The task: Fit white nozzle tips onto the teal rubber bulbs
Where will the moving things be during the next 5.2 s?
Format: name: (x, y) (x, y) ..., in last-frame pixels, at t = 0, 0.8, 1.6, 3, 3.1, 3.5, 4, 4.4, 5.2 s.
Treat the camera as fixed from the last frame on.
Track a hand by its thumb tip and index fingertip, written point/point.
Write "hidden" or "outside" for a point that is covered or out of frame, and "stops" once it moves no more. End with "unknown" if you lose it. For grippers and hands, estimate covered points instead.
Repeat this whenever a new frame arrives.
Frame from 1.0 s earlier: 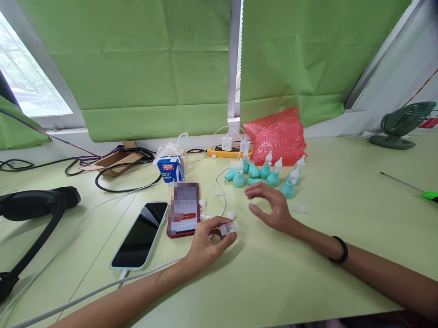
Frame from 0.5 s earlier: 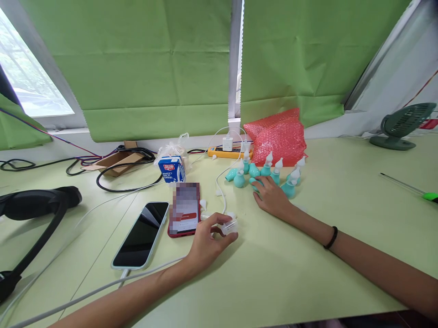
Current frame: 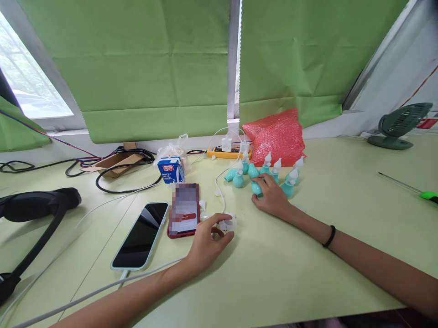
teal rubber bulb: (257, 189) (254, 194) (252, 217) (251, 232) (252, 234) (232, 253) (220, 240) (221, 239) (223, 241)
clear plastic connector: (228, 224) (227, 220) (231, 219) (238, 238) (238, 240) (229, 242) (229, 232) (232, 230) (232, 234)
white nozzle tip: (231, 216) (231, 216) (231, 216) (231, 216) (231, 216) (231, 216) (238, 218) (242, 223) (240, 229)
left hand: (231, 232)/(232, 221) (228, 224)/(226, 218) (230, 223)/(232, 218) (237, 246)/(245, 233) (239, 250)/(245, 239) (236, 248)/(233, 240) (234, 237)/(230, 235) (238, 235)/(234, 232) (240, 237)/(236, 240)
right hand: (256, 194)/(252, 181) (254, 200)/(248, 188) (256, 229)/(247, 215) (251, 247)/(247, 240) (251, 254)/(246, 245) (240, 226)/(228, 212) (237, 220)/(233, 215) (246, 227)/(242, 220) (246, 235)/(240, 225)

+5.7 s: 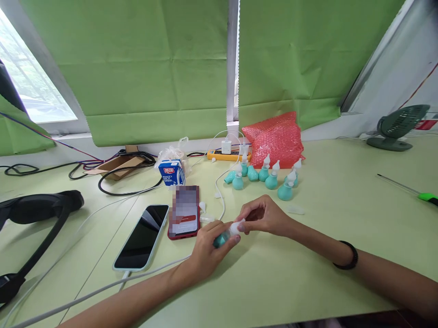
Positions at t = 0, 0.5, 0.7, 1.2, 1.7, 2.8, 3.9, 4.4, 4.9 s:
teal rubber bulb: (220, 240) (260, 188) stops
clear plastic connector: (230, 233) (261, 180) stops
white nozzle tip: (237, 227) (249, 201) (253, 192) (263, 172) stops
clear plastic connector: (207, 220) (207, 220) (207, 220) (207, 220) (216, 216) (233, 233) (229, 229) (229, 228) (232, 226)
left hand: (237, 237)/(239, 230) (231, 237)/(238, 236) (232, 240)/(239, 241) (237, 256)/(245, 254) (236, 252)/(242, 251) (233, 239)/(234, 233) (234, 233)/(233, 230) (234, 233)/(231, 226) (232, 231)/(233, 226)
right hand: (240, 233)/(237, 225) (260, 173)/(259, 175) (260, 170)/(259, 168) (206, 213)/(199, 209) (216, 222)/(212, 216) (244, 218)/(241, 220) (237, 232)/(231, 226) (237, 237)/(227, 227) (236, 235)/(233, 223)

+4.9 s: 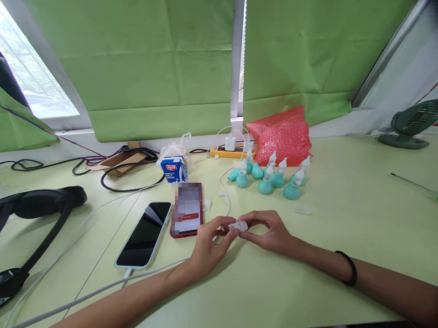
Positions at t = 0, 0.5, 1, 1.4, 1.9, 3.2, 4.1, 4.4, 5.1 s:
teal rubber bulb: (233, 175) (233, 175) (233, 175) (234, 182) (234, 193) (255, 233) (223, 233) (224, 237) (228, 243)
clear plastic connector: (237, 226) (239, 229) (235, 224) (230, 223) (225, 220) (238, 236) (228, 226) (233, 228) (238, 236)
white nozzle tip: (221, 192) (221, 192) (221, 192) (221, 192) (221, 192) (221, 192) (222, 192) (233, 197) (246, 232)
left hand: (237, 231)/(237, 226) (242, 235)/(240, 223) (235, 228)/(234, 212) (233, 230)/(230, 222) (230, 222)/(229, 217) (243, 244)/(246, 236) (234, 231)/(231, 233) (238, 234)/(237, 222) (243, 242)/(243, 230)
right hand: (241, 235)/(238, 223) (241, 238)/(238, 226) (228, 186)/(224, 173) (230, 175)/(226, 177) (232, 203)/(228, 192) (252, 253)/(247, 238) (220, 197)/(219, 192) (233, 205)/(230, 197) (251, 237)/(246, 241)

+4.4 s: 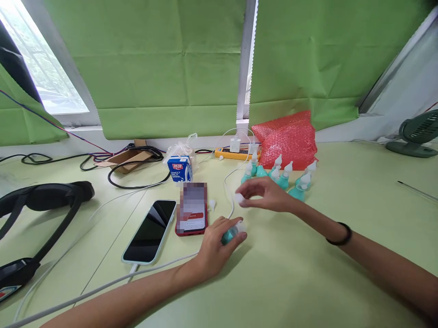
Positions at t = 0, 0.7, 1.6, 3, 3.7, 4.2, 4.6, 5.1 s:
teal rubber bulb: (228, 237) (232, 243) (250, 211) (258, 193) stops
clear plastic connector: (237, 229) (243, 237) (257, 196) (260, 185) stops
white nozzle tip: (239, 198) (252, 233) (262, 189) (262, 177) stops
white nozzle tip: (212, 204) (212, 204) (212, 204) (210, 208) (258, 213) (262, 212) stops
clear plastic connector: (308, 215) (308, 215) (308, 215) (308, 215) (308, 215) (309, 217) (257, 237) (244, 230)
left hand: (243, 234)/(242, 223) (248, 243)/(247, 231) (238, 231)/(241, 212) (248, 263)/(252, 259) (247, 256)/(251, 255) (249, 255)/(253, 254) (256, 253)/(251, 228) (241, 234)/(250, 222)
right hand: (240, 206)/(236, 198) (256, 238)/(251, 241) (258, 182)/(262, 189) (209, 214)/(207, 210) (267, 217)/(263, 219) (308, 218)/(305, 222) (261, 238)/(257, 238) (253, 230)/(248, 228)

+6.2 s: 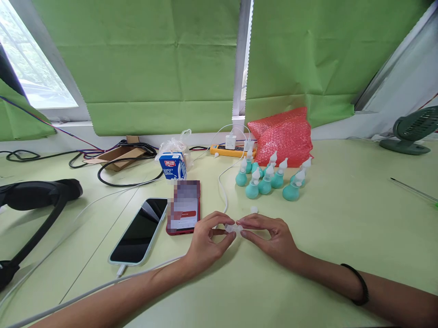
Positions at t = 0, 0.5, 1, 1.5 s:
clear plastic connector: (233, 228) (233, 228) (240, 231) (242, 235)
left hand: (235, 233)/(238, 227) (236, 233)/(236, 228) (236, 235)/(239, 235) (238, 241)/(243, 237)

